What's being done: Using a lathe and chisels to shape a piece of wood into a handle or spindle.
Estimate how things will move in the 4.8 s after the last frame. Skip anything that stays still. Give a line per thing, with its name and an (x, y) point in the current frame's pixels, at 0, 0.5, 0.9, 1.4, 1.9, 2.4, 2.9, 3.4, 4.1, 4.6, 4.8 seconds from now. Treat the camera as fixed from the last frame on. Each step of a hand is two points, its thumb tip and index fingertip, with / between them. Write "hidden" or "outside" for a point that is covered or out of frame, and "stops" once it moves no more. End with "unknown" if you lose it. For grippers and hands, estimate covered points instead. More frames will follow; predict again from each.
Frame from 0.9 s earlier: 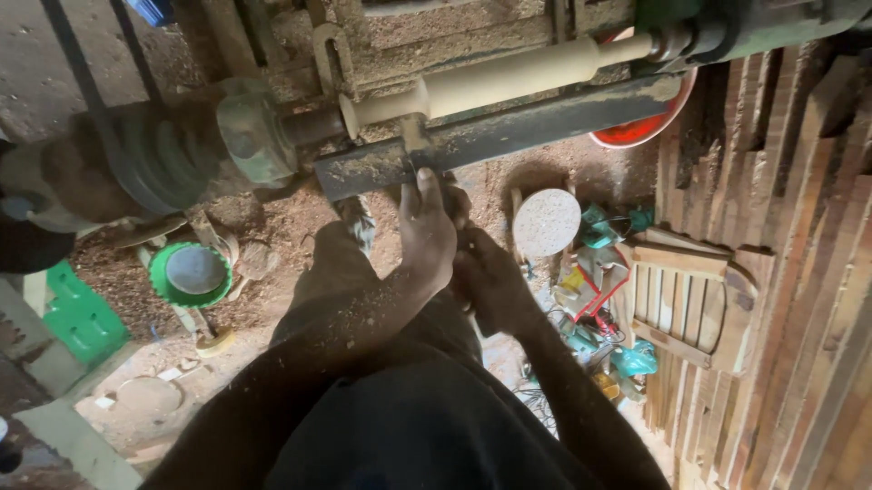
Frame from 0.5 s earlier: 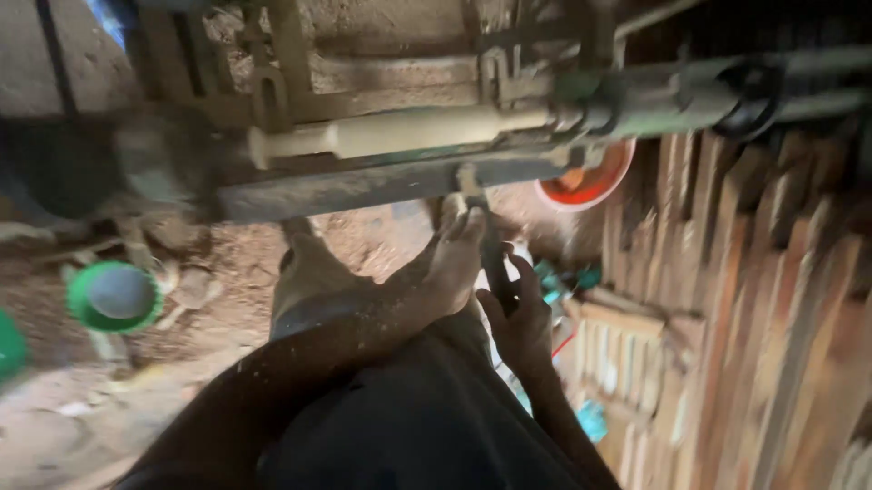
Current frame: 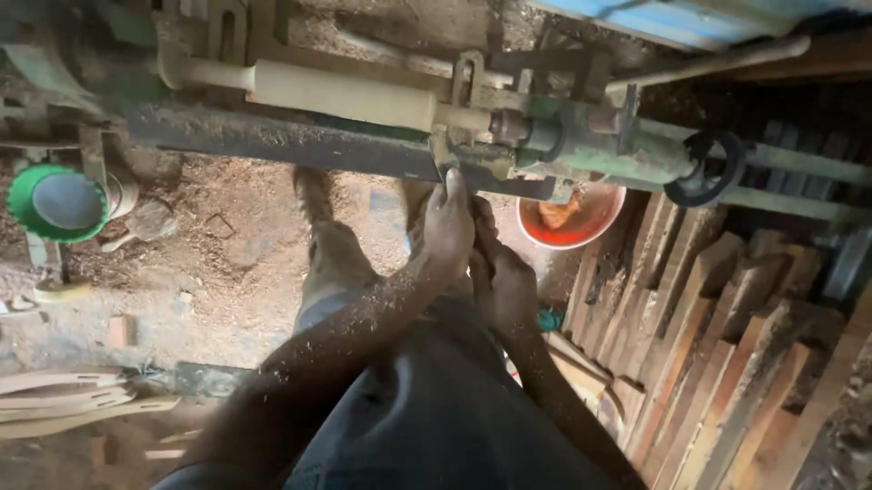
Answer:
wide flat steel chisel: (458, 201) (461, 207) (474, 206) (470, 209) (453, 207) (456, 210) (455, 207) (461, 207) (491, 217) (484, 214) (475, 210)
left hand: (451, 174)/(471, 189) (456, 173)/(480, 204) (464, 176)/(478, 210) (470, 182)/(491, 198) (457, 174)/(483, 202) (460, 175)/(484, 203) (461, 176)/(485, 206) (465, 176)/(489, 208) (486, 195)/(495, 229) (481, 188)/(492, 215) (474, 185)/(486, 217)
right hand: (471, 251)/(478, 212) (474, 253)/(475, 223) (467, 259)/(475, 224) (481, 266)/(485, 234) (479, 257)/(476, 229) (480, 258)/(477, 234) (482, 258)/(477, 235) (483, 256)/(477, 234) (471, 276)/(472, 257) (479, 273)/(476, 257) (481, 272)/(476, 252)

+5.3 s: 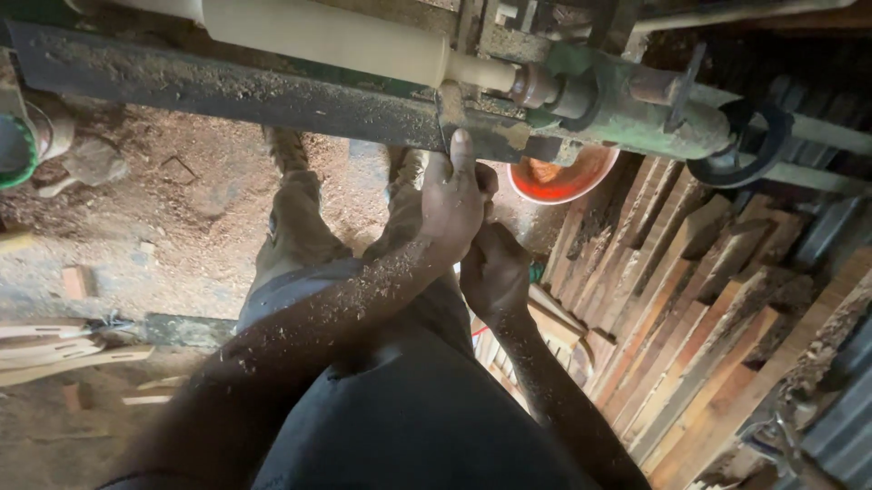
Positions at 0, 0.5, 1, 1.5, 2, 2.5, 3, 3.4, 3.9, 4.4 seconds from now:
wide flat steel chisel: (459, 166) (447, 171) outside outside outside outside hidden hidden hidden hidden
left hand: (460, 133)/(477, 159) (453, 135)/(470, 157) outside outside outside outside outside outside (38, 287)/(37, 222) outside
right hand: (476, 237)/(467, 225) (463, 238)/(463, 225) (241, 309)/(226, 258) outside outside outside outside (165, 275)/(166, 233) (139, 271)/(150, 248) outside

